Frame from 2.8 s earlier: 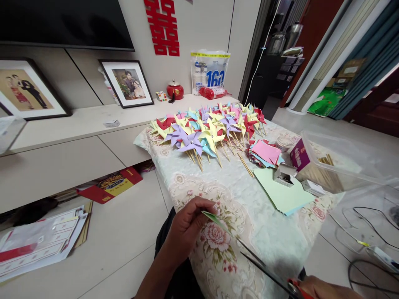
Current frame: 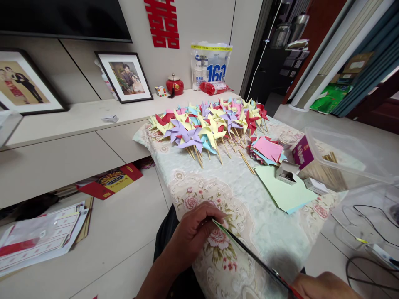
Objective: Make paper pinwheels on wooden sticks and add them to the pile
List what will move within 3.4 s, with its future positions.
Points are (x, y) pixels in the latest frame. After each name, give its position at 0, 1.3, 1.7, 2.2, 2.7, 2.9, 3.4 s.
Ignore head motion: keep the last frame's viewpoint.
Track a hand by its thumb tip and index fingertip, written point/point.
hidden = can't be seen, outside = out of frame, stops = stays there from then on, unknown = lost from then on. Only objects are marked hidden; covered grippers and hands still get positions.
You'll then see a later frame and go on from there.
light green paper square: (223, 228) (219, 230) (223, 232) (223, 232) (225, 216) (232, 214) (242, 222)
red-handled scissors: hidden hidden hidden hidden (291, 233) (271, 219) (269, 207)
left hand: (216, 221)/(224, 223) (217, 222)/(222, 225) (219, 225)/(225, 229) (218, 226)/(226, 229) (221, 217)/(219, 211) (234, 221)/(224, 203) (228, 220)/(238, 210)

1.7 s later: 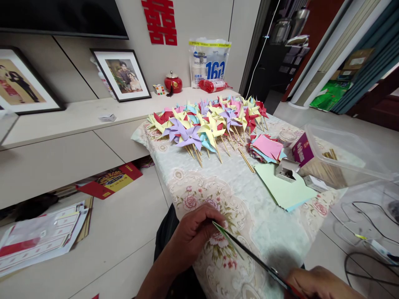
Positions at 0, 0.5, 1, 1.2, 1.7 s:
light green paper square: (223, 231) (223, 230) (225, 214) (231, 212) (241, 220)
red-handled scissors: hidden hidden (291, 231) (271, 217) (269, 205)
left hand: (218, 224)/(225, 227) (218, 224)/(225, 227) (220, 215)/(218, 210) (233, 219)/(224, 201) (228, 218)/(238, 209)

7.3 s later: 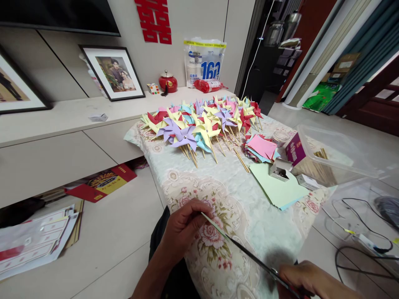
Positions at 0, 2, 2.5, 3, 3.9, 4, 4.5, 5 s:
light green paper square: (216, 226) (223, 228) (222, 226) (221, 219) (221, 186) (222, 186) (222, 187) (225, 188)
red-handled scissors: hidden hidden hidden (291, 243) (277, 187) stops
left hand: (207, 214)/(211, 214) (214, 220)/(221, 222) (213, 219)/(219, 219) (209, 212)/(214, 211) (220, 191)/(217, 180) (221, 192)/(218, 180) (224, 193)/(220, 181) (217, 189)/(220, 180)

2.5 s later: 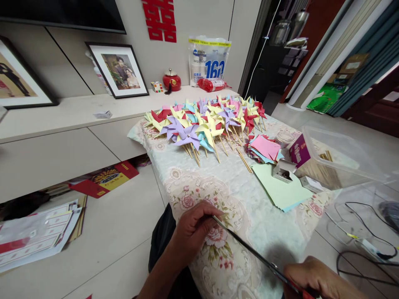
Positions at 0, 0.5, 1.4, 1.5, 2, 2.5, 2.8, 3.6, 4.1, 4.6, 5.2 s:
light green paper square: (224, 226) (223, 219) (223, 186) (224, 185) (224, 186) (227, 188) (227, 189) (228, 192) (225, 194) (229, 198) (228, 200)
red-handled scissors: hidden (294, 246) (280, 189) (281, 190) stops
left hand: (215, 218)/(221, 218) (211, 211)/(217, 211) (223, 191)/(219, 179) (224, 192)/(221, 179) (226, 193)/(223, 180) (220, 188)/(223, 180) (221, 190)/(223, 182) (225, 192)/(225, 185) (223, 187)/(221, 191) (227, 193)/(222, 185) (225, 191)/(223, 182)

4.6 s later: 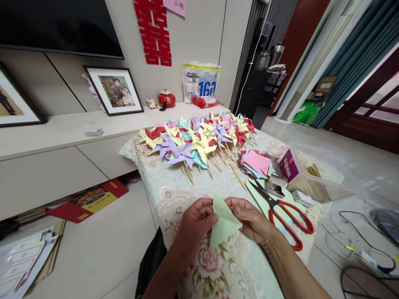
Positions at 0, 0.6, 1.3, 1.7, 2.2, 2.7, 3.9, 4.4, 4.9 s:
light green paper square: (223, 221) (223, 223) (231, 223) (223, 219) (224, 219) (226, 233) (224, 219) (221, 215) (217, 198)
left hand: (221, 215)/(217, 206) (220, 213)/(217, 202) (232, 244)/(210, 200) (220, 217)/(212, 203) (224, 216)/(219, 206) (219, 213)/(217, 201) (219, 208)/(216, 201) (219, 212)/(219, 207) (220, 197)/(217, 193)
right hand: (234, 209)/(224, 212) (227, 218)/(220, 206) (227, 210)/(224, 185) (227, 214)/(222, 187) (228, 209)/(224, 186) (225, 219)/(218, 193) (226, 210)/(224, 187) (232, 201)/(234, 184) (230, 216)/(227, 208)

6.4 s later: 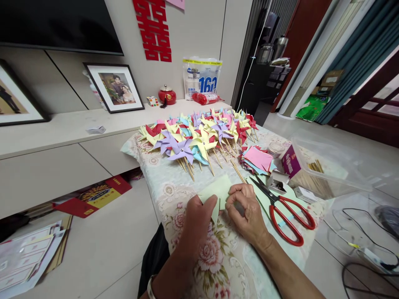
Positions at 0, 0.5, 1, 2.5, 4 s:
light green paper square: (217, 194) (217, 196) (216, 194) (227, 203) (215, 189)
right hand: (230, 202)/(229, 208) (229, 201)/(229, 209) (230, 200)/(229, 201) (229, 203)/(233, 174) (224, 210)/(223, 214)

